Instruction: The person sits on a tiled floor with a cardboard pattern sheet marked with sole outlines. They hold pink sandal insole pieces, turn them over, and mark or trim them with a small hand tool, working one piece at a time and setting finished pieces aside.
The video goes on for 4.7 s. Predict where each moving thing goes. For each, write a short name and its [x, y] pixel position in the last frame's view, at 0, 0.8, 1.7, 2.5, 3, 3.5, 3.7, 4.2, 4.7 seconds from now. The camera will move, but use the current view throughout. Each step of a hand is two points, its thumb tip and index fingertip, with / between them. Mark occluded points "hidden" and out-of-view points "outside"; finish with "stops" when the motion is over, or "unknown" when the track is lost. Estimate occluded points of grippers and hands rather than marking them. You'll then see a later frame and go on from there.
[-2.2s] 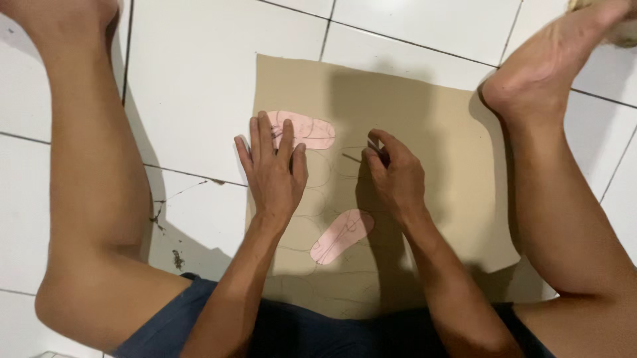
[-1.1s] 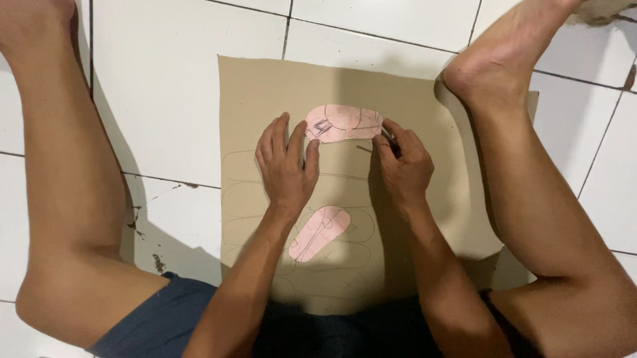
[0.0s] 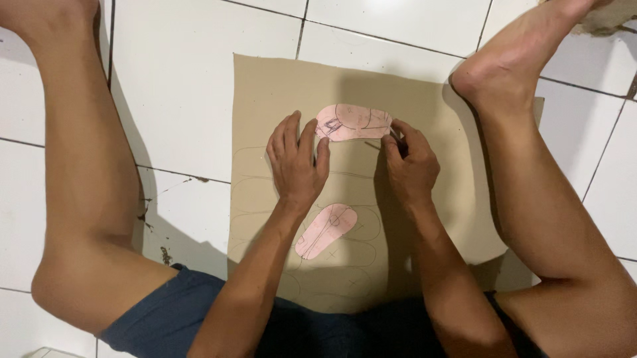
pink insole template with dark scribble: [353, 122] [357, 125] [344, 126] [348, 125] [341, 128] [301, 138] [268, 152] [229, 189] [229, 189]
pink insole template with X and circle marks: [325, 231] [325, 231] [325, 231] [325, 231] [325, 231] [274, 232] [230, 196] [245, 135] [253, 119]
thin white pen refill: [397, 140] [397, 142] [395, 137] [396, 137] [393, 146] hidden hidden hidden [327, 134]
left hand: [324, 141]/[313, 123] [324, 140]/[313, 122] [324, 140]/[314, 121] [324, 139]/[315, 122] [344, 202]/[327, 166] [286, 214]/[288, 202] [233, 174]/[235, 160] [224, 132]/[227, 109] [252, 140]/[239, 121]
right hand: [386, 138]/[395, 122] [387, 138]/[393, 121] [387, 137]/[395, 119] [386, 137]/[393, 119] [379, 147]/[398, 115] [354, 164]/[369, 133] [324, 168]/[329, 136] [311, 139]/[315, 128] [313, 134]/[321, 113]

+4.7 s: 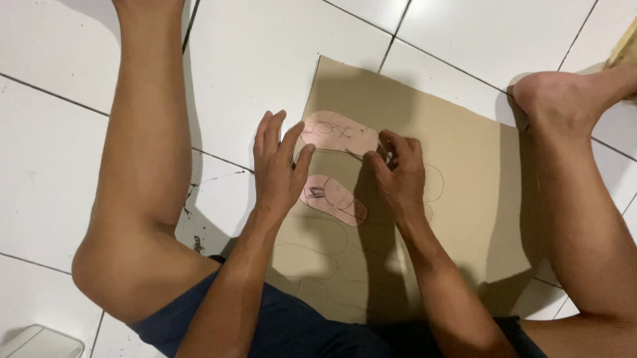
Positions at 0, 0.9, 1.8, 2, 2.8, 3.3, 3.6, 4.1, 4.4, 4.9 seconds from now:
pink insole template with X and circle marks: [340, 133] [341, 136] [339, 135] [330, 137] [322, 142] [333, 127] [332, 128] [338, 132] [340, 137] [352, 96]
thin white pen refill: [386, 155] [382, 151] [380, 148] [421, 94] [282, 100] hidden hidden hidden [413, 175] [399, 96]
left hand: [310, 148]/[301, 126] [312, 148]/[302, 128] [350, 175]/[353, 146] [346, 176]/[350, 151] [356, 178]/[364, 129] [358, 163]/[357, 151] [359, 169]/[357, 168] [350, 151]/[364, 147] [334, 148]/[359, 120] [318, 109]/[304, 81]
right hand: [372, 153]/[384, 134] [369, 155]/[379, 139] [375, 148]/[379, 146] [398, 100]/[388, 112] [295, 114]/[314, 126] [387, 157]/[375, 159] [321, 196]/[315, 185] [351, 186]/[350, 168] [404, 151]/[400, 136] [380, 112]/[389, 101]

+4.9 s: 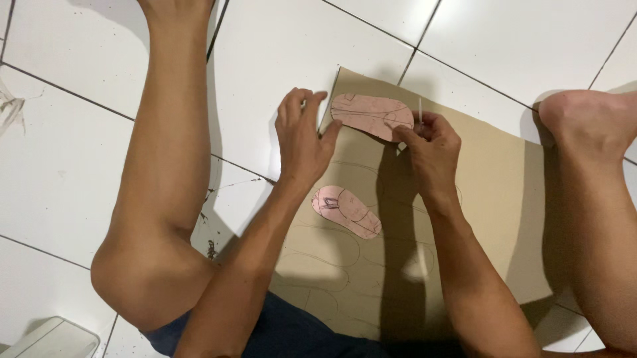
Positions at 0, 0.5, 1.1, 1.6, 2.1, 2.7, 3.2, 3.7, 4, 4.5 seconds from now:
thin white pen refill: [420, 112] [423, 114] [406, 129] [359, 83] [332, 68] [338, 62] [402, 187] [409, 198] [413, 206] [420, 219]
left hand: [337, 123]/[324, 95] [336, 118]/[332, 103] [359, 141]/[373, 120] [375, 159]/[392, 118] [375, 160]/[387, 124] [375, 157]/[387, 123] [381, 152]/[378, 144] [384, 138]/[394, 134] [372, 121]/[379, 128] [357, 132]/[354, 100]
right hand: [399, 127]/[409, 117] [400, 127]/[412, 119] [398, 126]/[406, 122] [344, 95]/[338, 97] [324, 88]/[340, 103] [341, 74]/[357, 89] [373, 180]/[366, 173] [325, 160]/[327, 138] [413, 152]/[414, 130] [402, 194]/[401, 180]

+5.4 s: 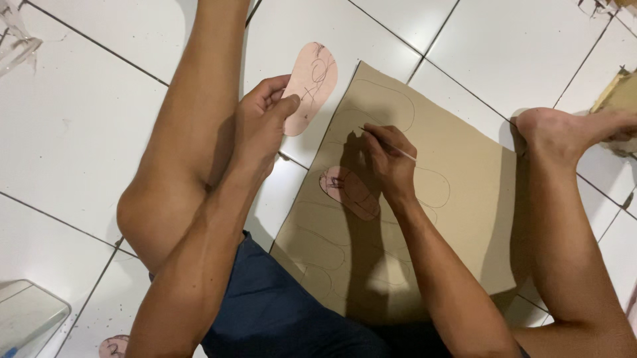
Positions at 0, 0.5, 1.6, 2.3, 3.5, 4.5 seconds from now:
pink insole template with dark scribble: [349, 193] [349, 193] [349, 193] [302, 265] [315, 195] [315, 195]
pink insole template with X and circle marks: [310, 88] [313, 88] [321, 90] [321, 99] [308, 110] [419, 188]
thin white pen refill: [388, 143] [418, 117] [390, 130] [362, 268] [373, 160] hidden
left hand: [296, 100]/[296, 78] [299, 103]/[298, 82] [306, 102]/[309, 86] [302, 104]/[306, 88] [292, 119]/[294, 107] [386, 248]/[384, 213]
right hand: [366, 136]/[365, 127] [400, 112]/[400, 107] [369, 127]/[367, 121] [325, 259]/[321, 250] [354, 151]/[355, 149] [425, 224]/[423, 214]

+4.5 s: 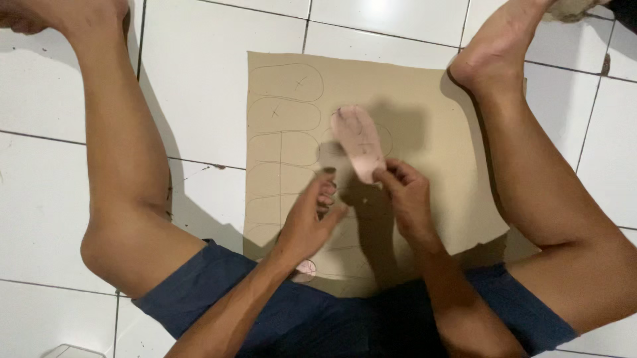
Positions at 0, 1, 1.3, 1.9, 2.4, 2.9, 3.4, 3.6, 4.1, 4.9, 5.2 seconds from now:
pink insole template with X and circle marks: [358, 143] [357, 114] [364, 106] [362, 108] [363, 107] [365, 108] [367, 109] [367, 109] [359, 98] [303, 134] [316, 141]
thin white pen refill: hidden [400, 123] [404, 121] [403, 124] [402, 124] [402, 124] [409, 118] [429, 150] [418, 173] [408, 181] [384, 188]
left hand: [342, 211]/[332, 180] [333, 134]/[317, 113] [338, 124]/[328, 105] [338, 125]/[327, 108] [339, 126]/[329, 108] [336, 129]/[330, 109] [339, 128]/[327, 105] [351, 130]/[332, 98] [343, 115]/[330, 77] [297, 112]/[292, 99] [302, 121]/[305, 107]
right hand: [377, 174]/[374, 166] [385, 131]/[396, 112] [394, 121]/[398, 106] [392, 120]/[397, 107] [390, 123]/[398, 107] [391, 124]/[398, 104] [403, 121]/[406, 108] [436, 123]/[414, 136] [397, 163]/[387, 160] [378, 175]/[375, 169] [358, 181]/[355, 174]

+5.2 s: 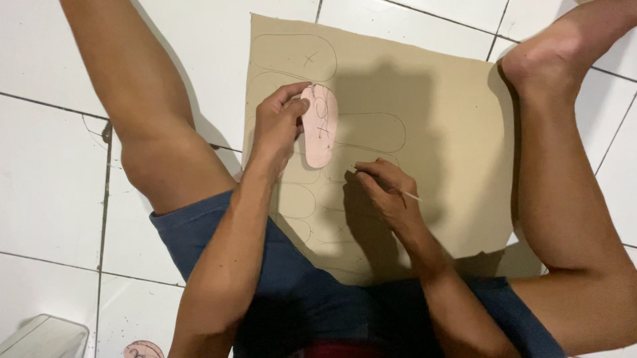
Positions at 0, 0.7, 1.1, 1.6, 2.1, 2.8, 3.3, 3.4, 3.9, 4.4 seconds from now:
pink insole template with dark scribble: [263, 171] [263, 171] [278, 171] [313, 123] [334, 131] [355, 140] [393, 92] [392, 83] [374, 92] [377, 91]
pink insole template with X and circle marks: [320, 125] [271, 84] stops
thin white pen refill: [389, 186] [427, 172] [408, 177] [377, 181] [418, 168] [410, 155] [454, 101] [454, 86] [421, 75] [424, 109]
left hand: [306, 102]/[311, 85] [269, 127]/[254, 103] [281, 176]/[275, 156] [290, 137]/[289, 122] [331, 147]/[335, 151] [355, 159]/[364, 158] [341, 126]/[337, 105] [342, 120]/[335, 92] [345, 109]/[336, 89] [347, 110]/[337, 89]
right hand: [362, 176]/[359, 167] [409, 154]/[392, 143] [388, 168]/[378, 159] [354, 170]/[352, 160] [395, 168]/[385, 149] [388, 160]/[384, 152] [417, 116]/[425, 103] [415, 104]/[425, 92] [403, 102]/[411, 86] [402, 111]/[415, 92]

